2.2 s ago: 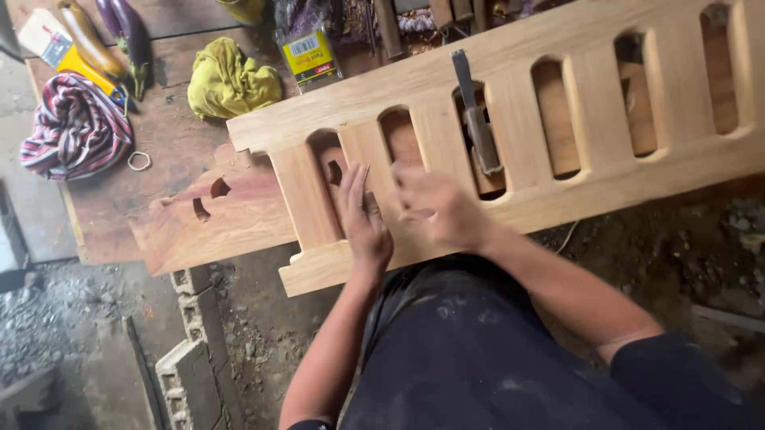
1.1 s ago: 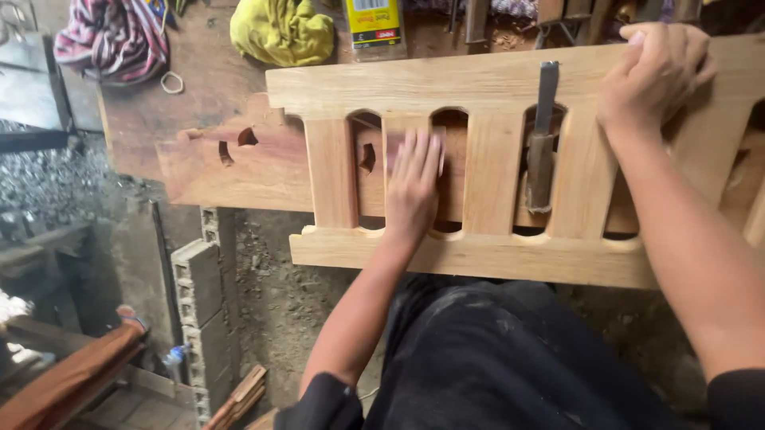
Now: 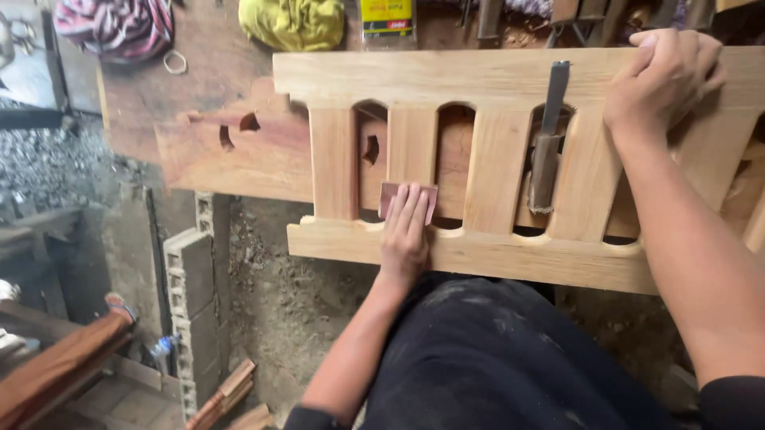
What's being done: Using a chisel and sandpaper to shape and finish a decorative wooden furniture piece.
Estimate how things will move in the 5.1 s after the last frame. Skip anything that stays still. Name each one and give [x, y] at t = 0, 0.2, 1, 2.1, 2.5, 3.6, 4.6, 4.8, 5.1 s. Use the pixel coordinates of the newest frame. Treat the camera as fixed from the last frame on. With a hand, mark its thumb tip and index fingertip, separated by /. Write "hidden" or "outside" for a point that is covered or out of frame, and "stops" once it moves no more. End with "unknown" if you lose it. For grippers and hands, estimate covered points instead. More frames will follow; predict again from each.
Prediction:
folded reddish sandpaper: [408, 202] [416, 137] [408, 186] [393, 172] [367, 126] [409, 231] [426, 252] [414, 259] [412, 268]
left hand: [423, 196]/[425, 173] [427, 163]/[431, 133] [422, 183]/[423, 161] [409, 200]/[405, 173] [378, 140]/[383, 131] [302, 157]/[285, 144] [344, 168]/[295, 151] [343, 164]/[292, 152] [344, 160]/[293, 148]
right hand: [657, 59]/[635, 52] [645, 64]/[628, 62] [649, 53]/[627, 55] [641, 67]/[641, 65] [614, 83]/[628, 64] [398, 248]/[392, 228] [412, 262]/[404, 243] [402, 256]/[396, 241] [402, 264]/[394, 247]

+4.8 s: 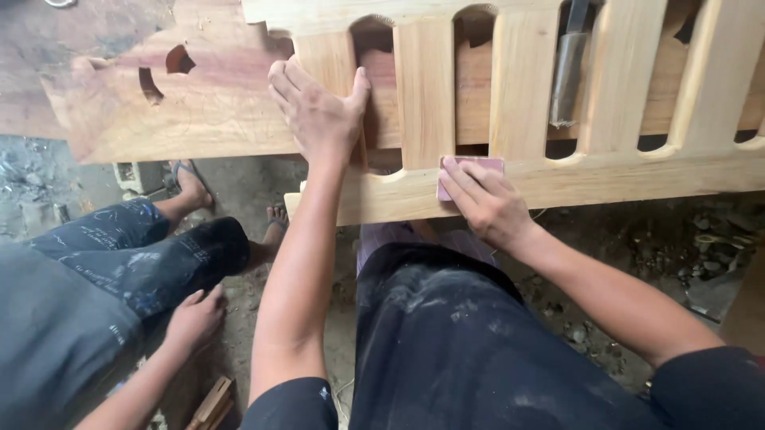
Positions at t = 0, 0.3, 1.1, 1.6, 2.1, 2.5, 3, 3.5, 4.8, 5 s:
folded reddish sandpaper: [470, 178] [471, 187] [449, 188] [446, 188] [453, 59] [455, 37] [446, 162] [470, 45] [470, 163] [471, 29]
left hand: [362, 75]/[293, 60] [365, 66]/[295, 53] [368, 64]/[296, 50] [373, 64]/[296, 50] [370, 68]/[304, 56] [336, 57]/[307, 44] [337, 53]/[305, 41] [317, 70]/[313, 49] [344, 54]/[309, 44] [344, 57]/[306, 45]
right hand: [453, 178]/[445, 159] [456, 185]/[448, 164] [429, 190]/[424, 170] [427, 186]/[421, 158] [434, 74]/[428, 48] [427, 71]/[423, 58] [427, 154]/[423, 141] [463, 62]/[455, 29] [455, 160]/[447, 139] [467, 56]/[451, 36]

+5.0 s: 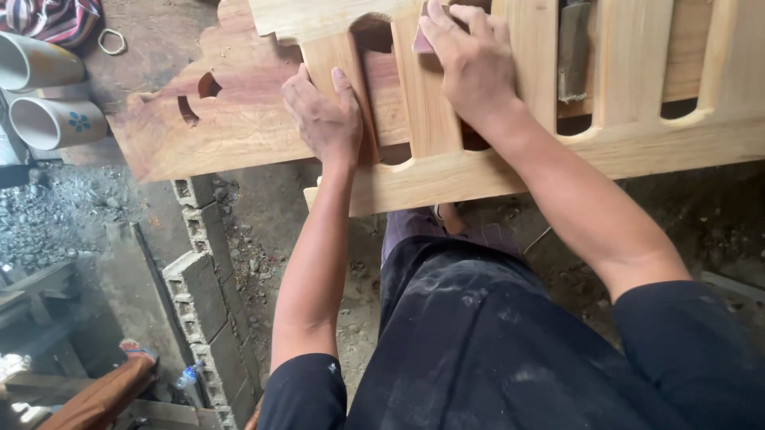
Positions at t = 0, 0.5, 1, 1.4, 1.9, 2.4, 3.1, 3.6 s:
folded reddish sandpaper: [442, 27] [443, 159] [414, 98] [388, 55] [410, 123] [406, 100] [651, 155] [654, 191]
left hand: [336, 73]/[304, 68] [341, 76]/[302, 66] [323, 81]/[305, 70] [328, 85]/[306, 74] [326, 77]/[299, 66] [342, 71]/[293, 63] [370, 82]/[308, 52] [481, 77]/[404, 58]
right hand: [443, 52]/[425, 37] [433, 143]/[424, 121] [400, 103]/[400, 103] [405, 79]/[398, 69] [418, 120]/[400, 117] [421, 106]/[398, 107] [659, 148]/[667, 126] [648, 193]/[675, 173]

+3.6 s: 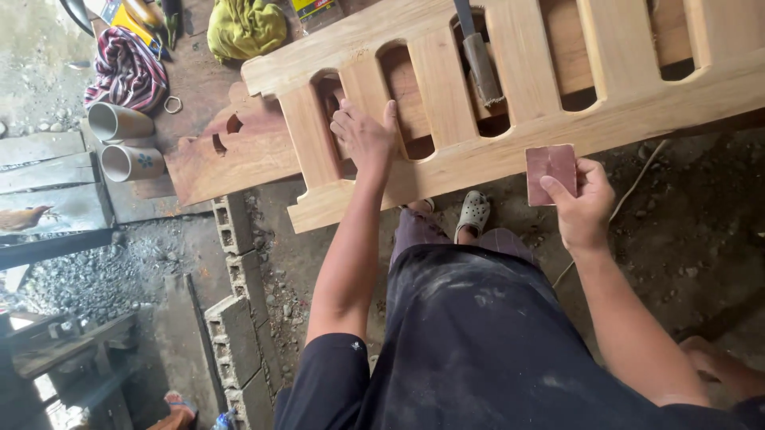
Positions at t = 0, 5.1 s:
folded reddish sandpaper: [551, 174] [345, 78]
left hand: [393, 108]/[339, 104] [349, 130]/[374, 113]

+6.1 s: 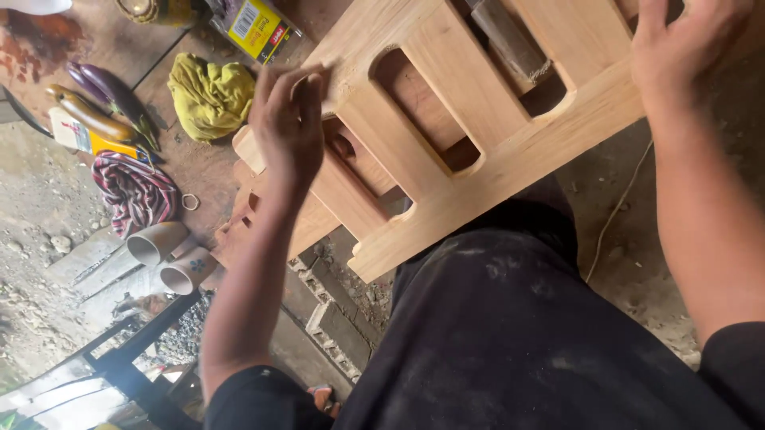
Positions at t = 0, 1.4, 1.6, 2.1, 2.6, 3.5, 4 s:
folded reddish sandpaper: [311, 86] [375, 93] [408, 138] [406, 128] [366, 97] [364, 92] [409, 143]
left hand: [343, 104]/[345, 89] [285, 116]/[271, 99] stops

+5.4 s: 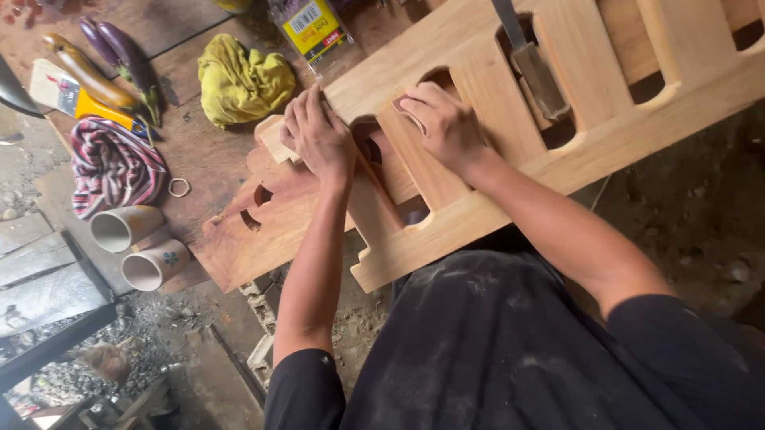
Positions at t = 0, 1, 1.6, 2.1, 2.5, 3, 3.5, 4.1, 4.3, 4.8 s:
folded reddish sandpaper: [411, 111] [419, 114] [469, 165] [466, 161] [456, 181] [483, 199] [486, 144] [380, 142] [360, 126] [341, 126]
left hand: [332, 109]/[318, 88] [374, 120]/[377, 93] [318, 109]/[317, 88] [458, 179]/[458, 177] [453, 195]/[452, 191] [486, 217]/[477, 203] [492, 212]/[465, 188] [275, 138]/[260, 131] [281, 138]/[272, 131] [280, 135]/[271, 129]
right hand: [411, 119]/[408, 109] [419, 127]/[415, 116] [470, 163]/[453, 155] [701, 332]/[671, 317] unknown

